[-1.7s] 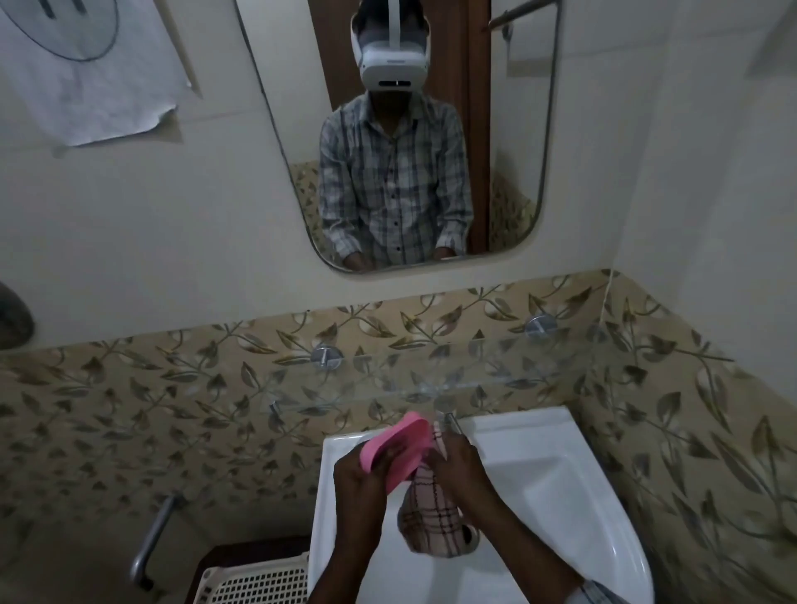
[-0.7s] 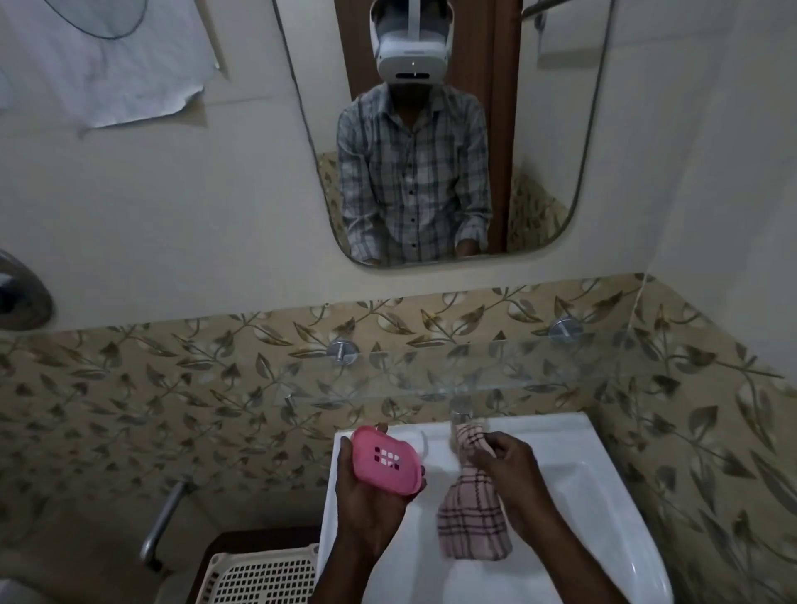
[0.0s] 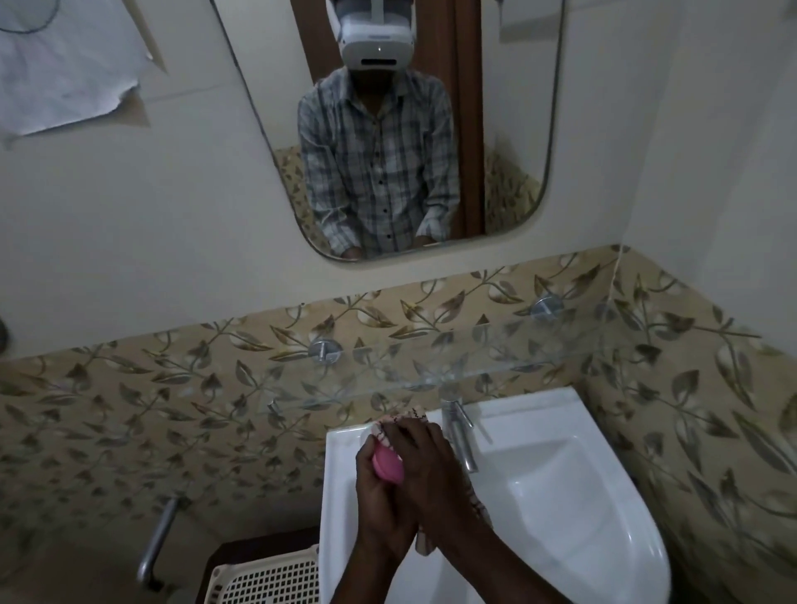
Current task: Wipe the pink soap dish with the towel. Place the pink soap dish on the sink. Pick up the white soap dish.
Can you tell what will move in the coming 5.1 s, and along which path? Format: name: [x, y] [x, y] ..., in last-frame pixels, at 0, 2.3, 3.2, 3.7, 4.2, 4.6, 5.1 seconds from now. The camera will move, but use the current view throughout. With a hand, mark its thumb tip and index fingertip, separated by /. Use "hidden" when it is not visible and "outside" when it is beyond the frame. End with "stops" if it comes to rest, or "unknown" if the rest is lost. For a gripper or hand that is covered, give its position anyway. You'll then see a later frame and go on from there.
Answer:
pink soap dish: [390, 463] [527, 442] [510, 430] [501, 424] stops
white soap dish with floral print: [396, 435] [396, 435] [396, 435] [396, 435] [390, 443] [404, 464] [410, 491]
plaid towel: [473, 501] hidden hidden [515, 522] [504, 529] [478, 557] [472, 569]
left hand: [386, 436]/[410, 426] [576, 449]/[517, 407] unknown

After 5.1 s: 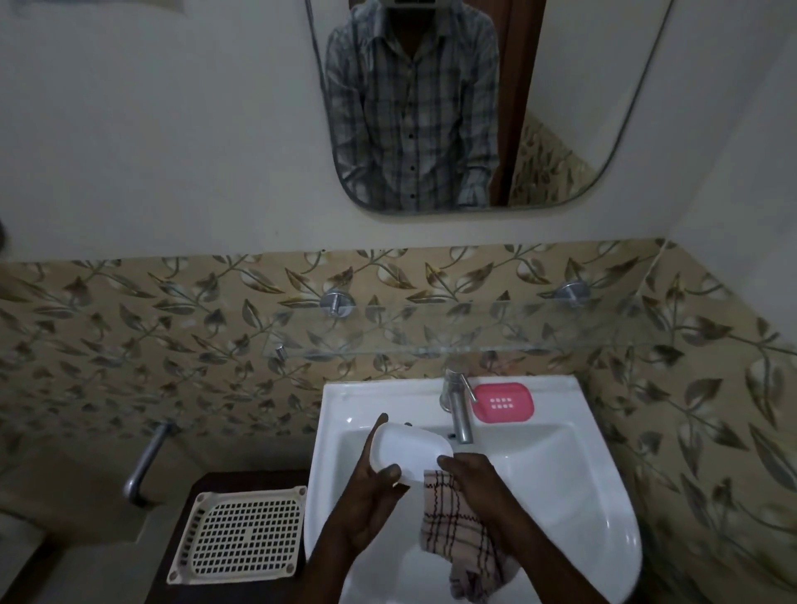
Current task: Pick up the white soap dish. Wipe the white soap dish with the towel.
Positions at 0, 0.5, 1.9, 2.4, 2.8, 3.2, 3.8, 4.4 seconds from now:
white soap dish with floral print: [411, 453] [392, 439] [440, 410] [397, 410] [405, 426] [428, 416] [421, 435] [430, 419]
plaid towel: [461, 533] [486, 527] [525, 475] [509, 479] [507, 434] [445, 427] [465, 470] [457, 524]
left hand: [410, 469]/[396, 421] [374, 413]/[418, 412] [445, 437]/[438, 367] [385, 398]/[426, 395] [392, 407]/[429, 410] [430, 393]/[439, 405] [435, 400]/[449, 423] [431, 387]/[442, 401]
right hand: [440, 460]/[447, 481] [478, 430]/[455, 461] [527, 437]/[523, 413] [522, 442]/[512, 446] [520, 413]/[518, 406] [436, 463]/[409, 431] [457, 439]/[442, 429] [440, 448]/[421, 443]

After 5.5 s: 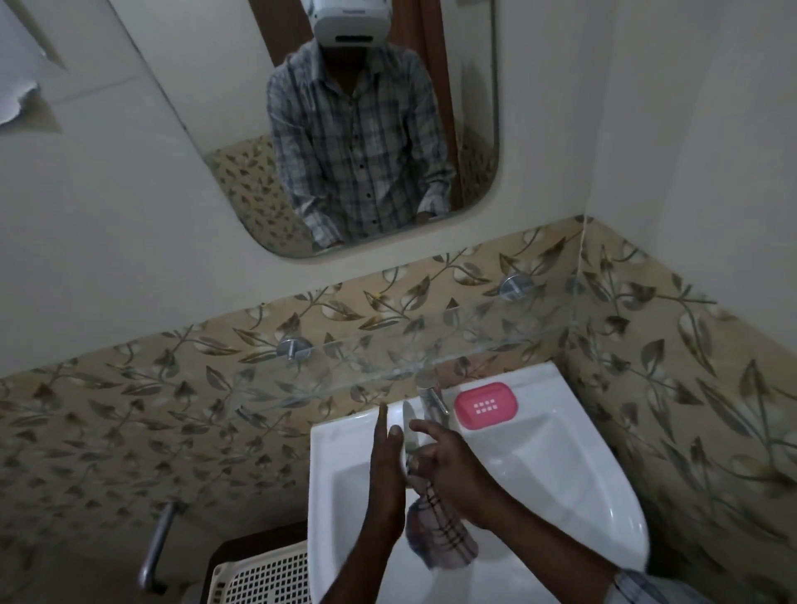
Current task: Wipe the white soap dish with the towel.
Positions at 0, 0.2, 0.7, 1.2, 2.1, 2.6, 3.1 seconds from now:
white soap dish with floral print: [408, 436] [409, 451] [388, 461] [398, 467] [406, 453] [422, 458] [416, 458]
plaid towel: [438, 526] [439, 513] [469, 442] [467, 459] [410, 434] [453, 414] [407, 417]
left hand: [400, 424]/[392, 406] [413, 453]/[398, 414] [365, 445]/[403, 443] [384, 450]/[406, 455] [388, 426]/[418, 430] [413, 445]/[404, 457] [402, 439]/[405, 445]
right hand: [413, 459]/[408, 422] [425, 447]/[424, 421] [472, 393]/[461, 391] [455, 441]/[448, 429] [411, 442]/[425, 440] [457, 411]/[441, 385] [433, 437]/[417, 410]

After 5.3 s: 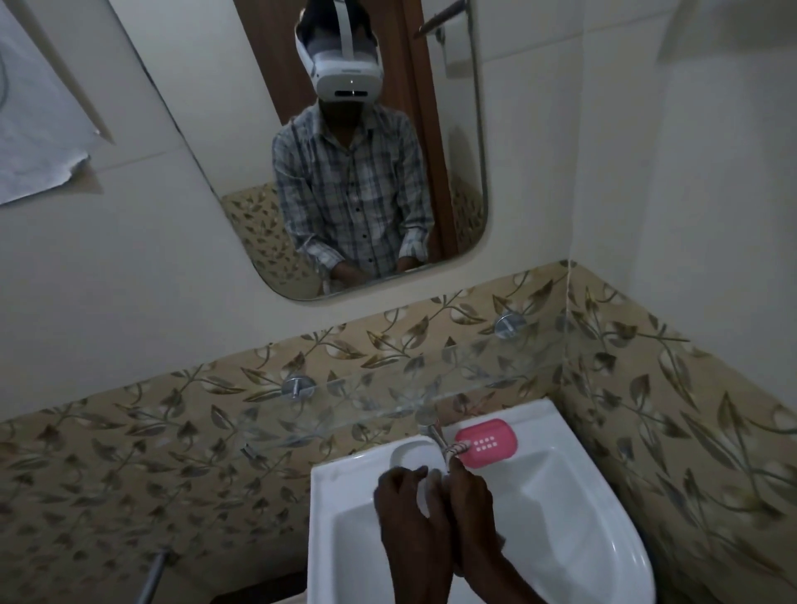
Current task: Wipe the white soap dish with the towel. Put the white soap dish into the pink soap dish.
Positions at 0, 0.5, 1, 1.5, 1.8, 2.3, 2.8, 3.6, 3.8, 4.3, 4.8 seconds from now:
pink soap dish: [486, 443] [486, 443] [486, 443] [486, 443] [486, 443] [486, 443] [486, 443] [486, 443] [486, 443] [485, 445] [454, 481]
white soap dish with floral print: [420, 463] [405, 454] [397, 473] [361, 472] [330, 508] [325, 527] [386, 476] [475, 440] [473, 441] [482, 423] [458, 459]
plaid towel: [458, 451] [440, 481] [420, 513] [424, 538] [400, 505] [366, 477] stops
left hand: [430, 470]/[417, 459] [423, 476]/[426, 455] [419, 493]/[419, 467] [359, 488]/[353, 467] [330, 527]/[325, 506] [329, 545]/[320, 522] [386, 491]/[385, 474] [395, 524]/[393, 513] [389, 525]/[387, 515] [448, 494]/[430, 466] [450, 473]/[426, 436]

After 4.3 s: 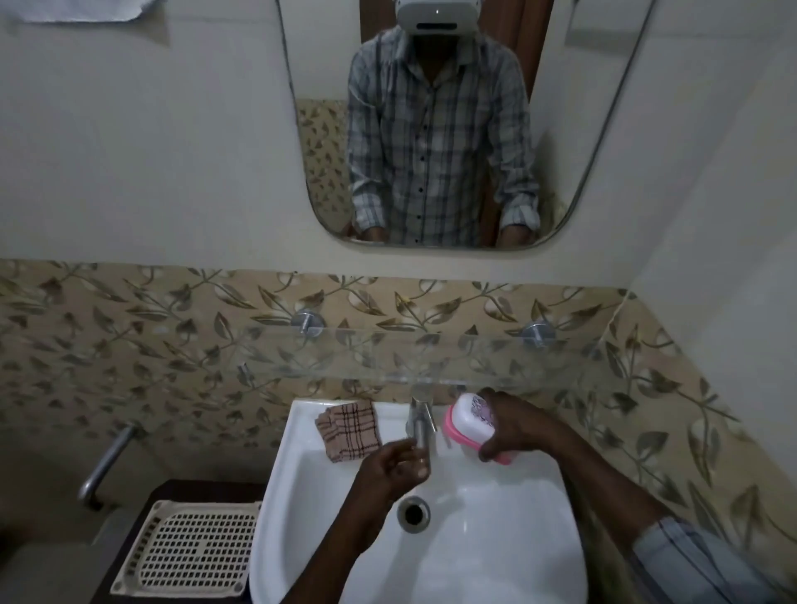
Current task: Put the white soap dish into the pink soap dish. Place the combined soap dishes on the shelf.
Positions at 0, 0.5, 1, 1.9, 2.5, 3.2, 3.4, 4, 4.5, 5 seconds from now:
pink soap dish: [473, 441] [439, 468] [437, 471] [427, 430] [426, 357] stops
white soap dish with floral print: [477, 420] [453, 445] [449, 444] [426, 399] [427, 335] stops
plaid towel: [349, 430] [349, 430] [349, 430] [349, 430] [349, 430] [349, 430] [347, 428] [339, 467] [347, 464] [341, 476]
left hand: [427, 477]/[415, 443] [438, 461]/[423, 416] [432, 462]/[420, 416] [395, 414]/[396, 403] [406, 340]/[398, 337] [345, 444]/[330, 460] [357, 432]/[325, 448] [355, 470]/[371, 460] [345, 448]/[366, 443] [312, 451]/[326, 452]
right hand: [478, 458]/[479, 396] [439, 488]/[434, 428] [431, 491]/[427, 430] [440, 410]/[455, 388] [442, 339]/[460, 346] [449, 394]/[438, 418] [423, 445]/[414, 467] [337, 498]/[354, 446] [379, 458]/[375, 438] [390, 465]/[381, 454]

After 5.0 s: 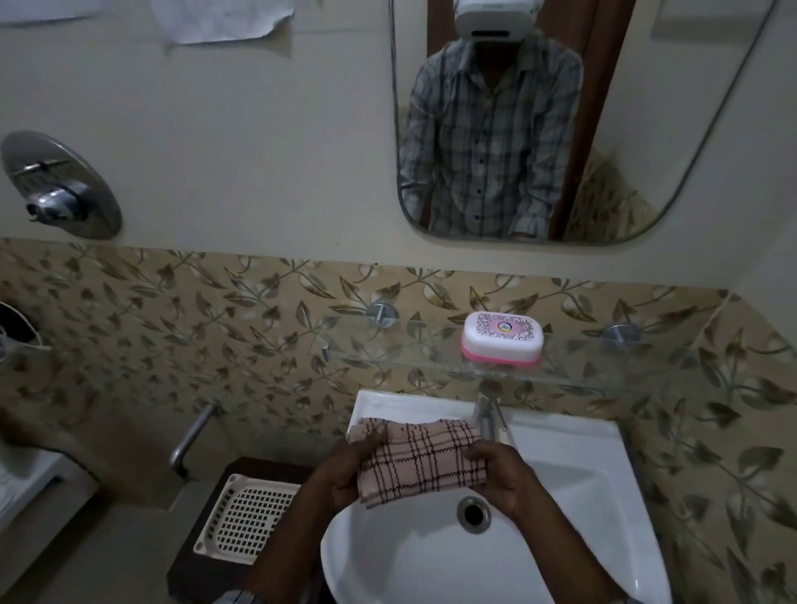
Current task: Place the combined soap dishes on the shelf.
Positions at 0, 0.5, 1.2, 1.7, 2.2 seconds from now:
plaid towel: [417, 460] [397, 462] [282, 490] [186, 490] [220, 505]
left hand: [387, 434]/[398, 437] [362, 467]/[365, 451] [289, 488]/[303, 470] [204, 488]/[216, 478] [231, 501]/[238, 494]
right hand: [462, 456]/[450, 445] [446, 456]/[442, 442] [386, 468]/[383, 461] [293, 493]/[300, 470] [295, 510]/[307, 501]

